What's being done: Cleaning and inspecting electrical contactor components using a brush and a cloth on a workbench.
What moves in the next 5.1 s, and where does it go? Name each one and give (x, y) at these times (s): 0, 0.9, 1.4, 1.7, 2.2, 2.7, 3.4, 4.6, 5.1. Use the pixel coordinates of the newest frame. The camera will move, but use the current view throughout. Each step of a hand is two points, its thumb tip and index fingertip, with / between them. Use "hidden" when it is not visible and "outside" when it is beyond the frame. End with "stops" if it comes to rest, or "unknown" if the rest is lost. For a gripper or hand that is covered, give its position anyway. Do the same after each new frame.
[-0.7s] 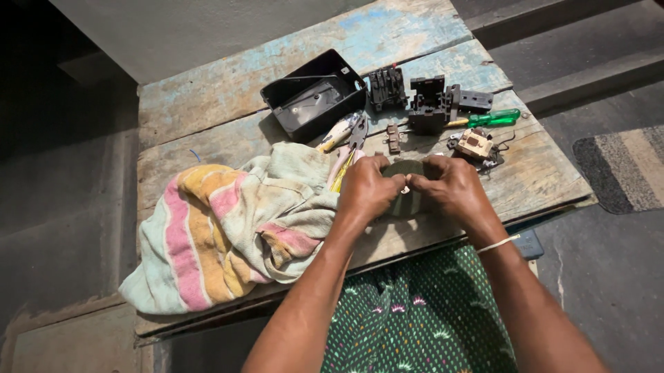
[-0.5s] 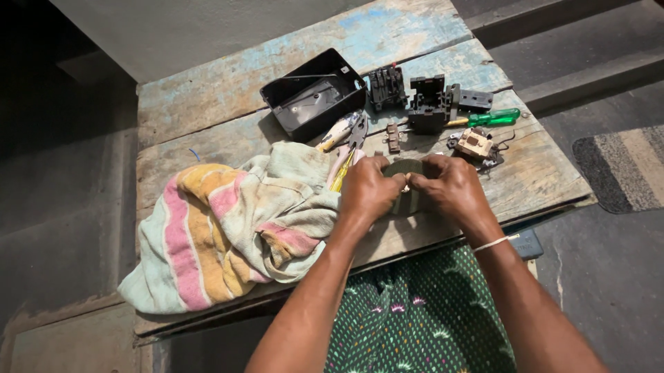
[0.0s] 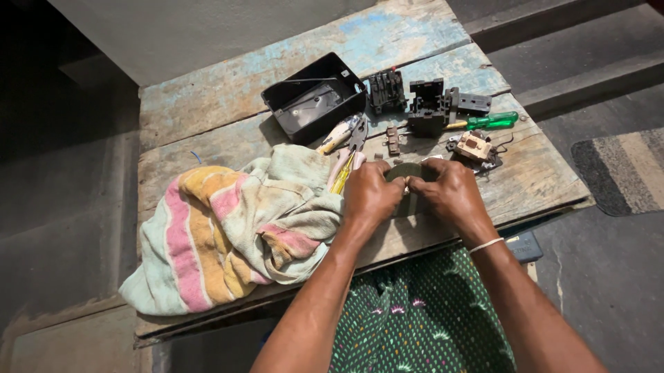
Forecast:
dark green abrasive disc: (407, 190) (403, 187) (407, 174) (405, 174) (407, 174) (404, 174) (401, 175) (405, 180) (414, 181)
left hand: (399, 181)/(394, 174) (397, 177)/(390, 172) (401, 180)/(399, 169) (397, 183)/(389, 165) (402, 183)/(383, 169) (402, 185)/(380, 170) (394, 186)/(383, 180) (399, 185)/(393, 174) (399, 149)/(395, 173)
right hand: (411, 181)/(423, 168) (413, 183)/(415, 169) (413, 186)/(416, 152) (409, 188)/(415, 156) (406, 187)/(422, 158) (407, 185)/(424, 160) (404, 185)/(420, 153) (408, 182)/(417, 160) (427, 149)/(416, 167)

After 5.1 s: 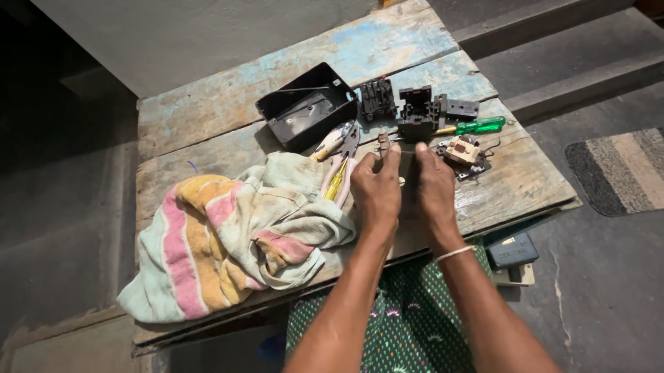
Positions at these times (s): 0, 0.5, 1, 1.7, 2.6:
dark green abrasive disc: (408, 180) (405, 181) (411, 185) (408, 176) (395, 175)
left hand: (392, 149)/(389, 173) (393, 150)/(395, 172) (397, 155)/(395, 171) (391, 157)/(395, 166) (379, 145)/(387, 187)
right hand: (419, 149)/(410, 167) (412, 150)/(417, 183) (418, 147)/(412, 168) (413, 166)/(410, 158) (410, 138)/(412, 172)

